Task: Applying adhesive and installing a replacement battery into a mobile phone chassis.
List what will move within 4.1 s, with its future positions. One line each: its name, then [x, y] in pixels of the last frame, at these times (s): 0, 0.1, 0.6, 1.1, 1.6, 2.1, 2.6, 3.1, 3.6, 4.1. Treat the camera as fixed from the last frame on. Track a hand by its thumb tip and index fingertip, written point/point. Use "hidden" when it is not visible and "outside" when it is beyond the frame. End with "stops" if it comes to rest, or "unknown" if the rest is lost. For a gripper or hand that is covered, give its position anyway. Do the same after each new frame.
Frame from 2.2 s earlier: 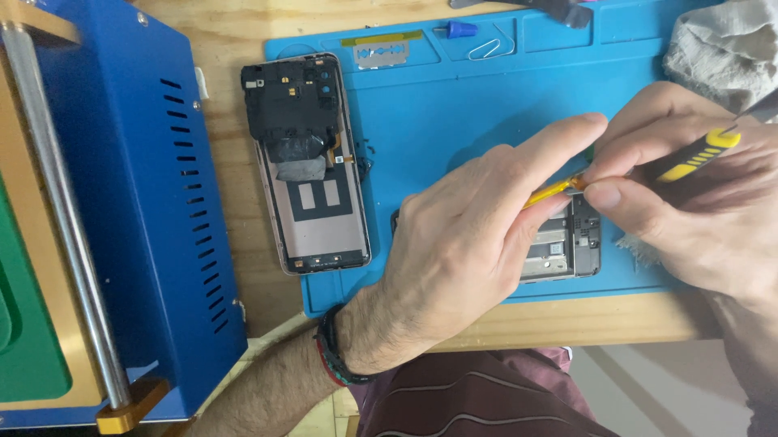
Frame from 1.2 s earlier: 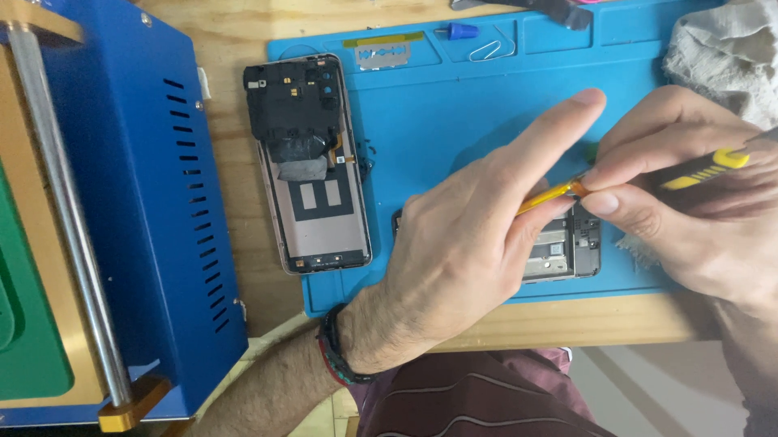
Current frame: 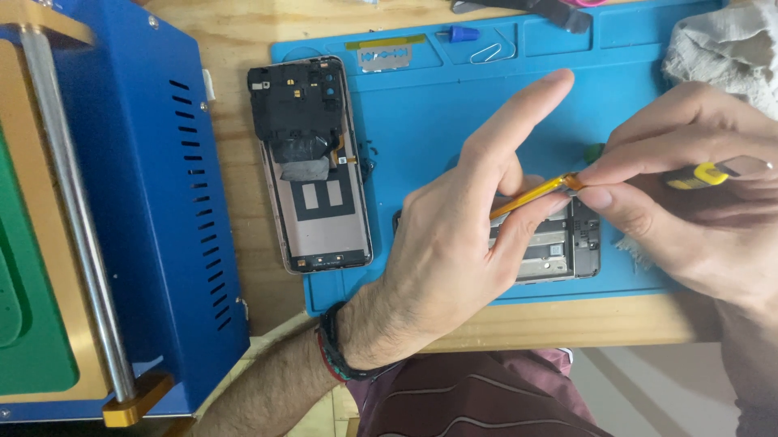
white phone battery with yellow edges: [531, 197] [528, 197] [533, 199] [537, 201] [536, 205] [526, 188] [581, 167] [556, 181] [530, 239] [522, 236]
black and yellow pry tool: [695, 177] [698, 170] [687, 175] [698, 180] [690, 178] [701, 121] [707, 114] [671, 183] [582, 243] [564, 230]
left hand: [562, 188]/[546, 95] [561, 190]/[536, 89] [565, 188]/[555, 102] [570, 191]/[561, 104] [568, 195]/[553, 105] [534, 157]/[487, 50] [592, 223]/[519, 56] [517, 226]/[462, 188] [415, 324]/[393, 319] [424, 303]/[424, 279]
right hand: [585, 178]/[590, 172] [586, 181]/[593, 169] [578, 186]/[595, 172] [581, 185]/[596, 177] [575, 186]/[592, 178] [620, 148]/[605, 108] [614, 118]/[607, 96] [550, 226]/[599, 113] [533, 270]/[531, 194] [531, 279]/[519, 190]

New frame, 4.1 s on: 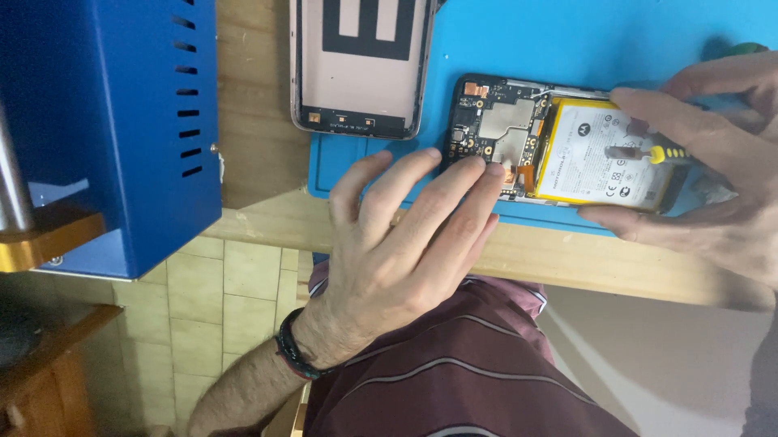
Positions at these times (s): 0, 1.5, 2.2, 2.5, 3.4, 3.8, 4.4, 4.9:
white phone battery with yellow edges: [602, 154] [607, 143] [607, 141] [605, 140] [606, 137] stops
black and yellow pry tool: [666, 153] [609, 254] [609, 244] [610, 242] [608, 242] [620, 239] stops
left hand: [491, 201]/[497, 171] [515, 175]/[521, 158] [491, 168]/[512, 161] [515, 204]/[527, 181] [494, 198]/[517, 186] [497, 187]/[519, 189] [501, 188]/[527, 183] [517, 202]/[540, 159]
right hand: [590, 209]/[627, 90] [573, 166]/[552, 169] [567, 157]/[551, 159] [565, 166]/[551, 168] [567, 161]/[551, 159] [564, 178]/[545, 178] [572, 161]/[549, 157] [614, 149]/[587, 151]

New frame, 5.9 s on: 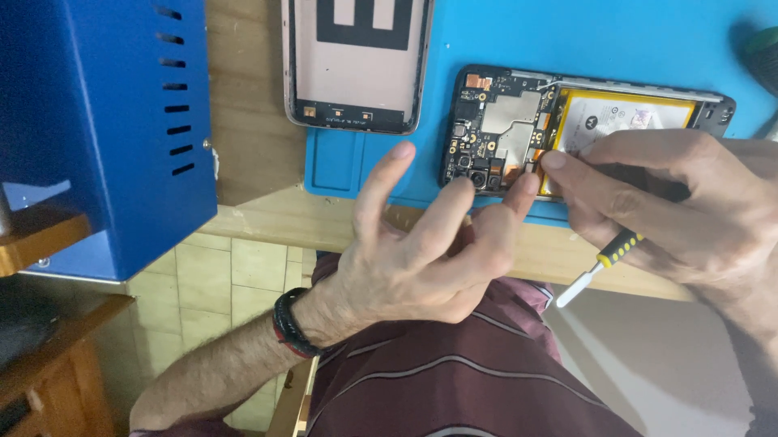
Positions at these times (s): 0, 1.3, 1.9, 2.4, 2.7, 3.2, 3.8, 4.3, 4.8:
white phone battery with yellow edges: [621, 126] [619, 126] [624, 149] [624, 149] [624, 149] [607, 113] [605, 115] [624, 150] [624, 150]
black and yellow pry tool: [625, 243] [624, 240] outside outside outside outside outside outside outside
left hand: [529, 180]/[490, 214] [519, 193]/[540, 181] [475, 169]/[525, 144] [565, 112]/[609, 76] [517, 109]/[578, 66] [498, 135]/[534, 68] [496, 106]/[578, 69] [549, 137]/[548, 163] [593, 148]/[609, 138]
right hand: [585, 155]/[603, 137] [580, 152]/[560, 143] [744, 104]/[742, 73] outside [642, 180]/[685, 138] [543, 186]/[566, 183] [547, 176]/[563, 163] outside outside

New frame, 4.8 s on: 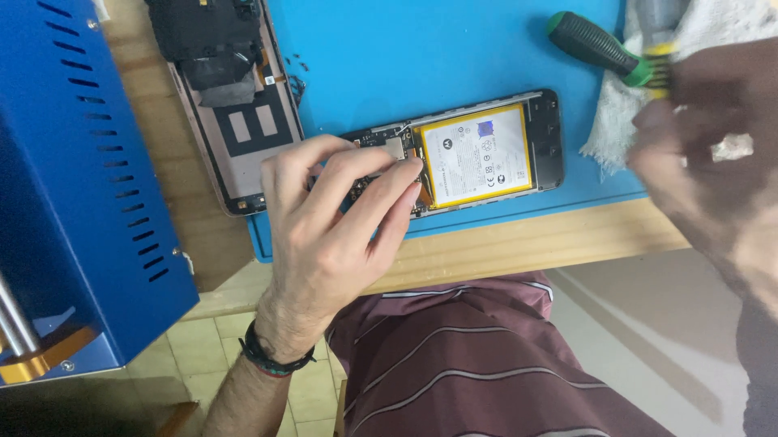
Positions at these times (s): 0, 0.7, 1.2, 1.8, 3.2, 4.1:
white phone battery with yellow edges: [478, 155] [478, 155] [478, 155] [482, 162] outside [444, 34]
black and yellow pry tool: [660, 78] [579, 74] [521, 24] [440, 40] hidden hidden
left hand: [410, 172]/[413, 164] [413, 165]/[398, 182] [412, 165]/[397, 182] [433, 190]/[405, 173] outside outside
right hand: [655, 114]/[666, 81] [589, 85]/[600, 63] [539, 51]/[538, 26] [474, 60]/[463, 76] outside [510, 12]/outside

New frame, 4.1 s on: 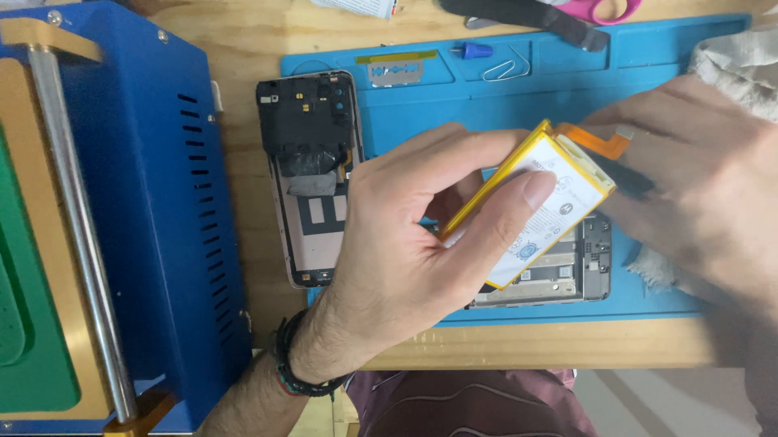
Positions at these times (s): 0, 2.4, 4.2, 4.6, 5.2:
white phone battery with yellow edges: [530, 209] [531, 230] [521, 238] stops
black and yellow pry tool: hidden [728, 155] hidden [720, 146] [693, 146]
left hand: [539, 181]/[548, 160] [535, 215]/[559, 194] [530, 201]/[555, 189] [532, 204]/[559, 193] [532, 208]/[564, 202]
right hand: [574, 155]/[579, 139] [742, 119]/[695, 149] unknown

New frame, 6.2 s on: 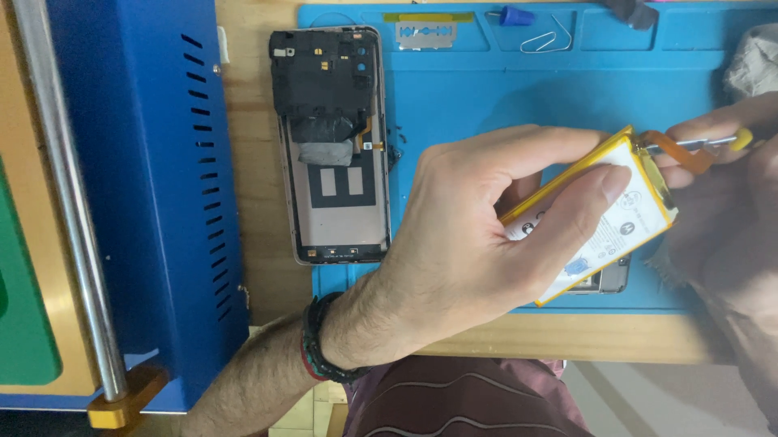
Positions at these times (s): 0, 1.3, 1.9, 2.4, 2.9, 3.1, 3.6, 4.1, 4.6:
white phone battery with yellow edges: [590, 218] [589, 199] [605, 199] [605, 200] [599, 202] [601, 205] [594, 214] [595, 202] [601, 214]
black and yellow pry tool: [744, 140] [762, 196] [739, 194] [761, 161] [757, 154] [756, 155] [747, 163] [762, 149] [752, 154]
left hand: [610, 175]/[615, 191] [606, 160]/[617, 134] [586, 147]/[610, 144] [604, 189]/[601, 153] [601, 186]/[595, 158] [602, 189]/[598, 157] [600, 183]/[577, 168] [598, 181]/[591, 152] [610, 182]/[584, 96]
right hand: [765, 150]/[680, 134] [741, 198]/[699, 156] [711, 206]/[682, 160] [760, 179]/[697, 146] [760, 173]/[706, 149] [760, 173]/[695, 155] [744, 185]/[757, 152] [773, 169]/[709, 150] [766, 172]/[764, 140]

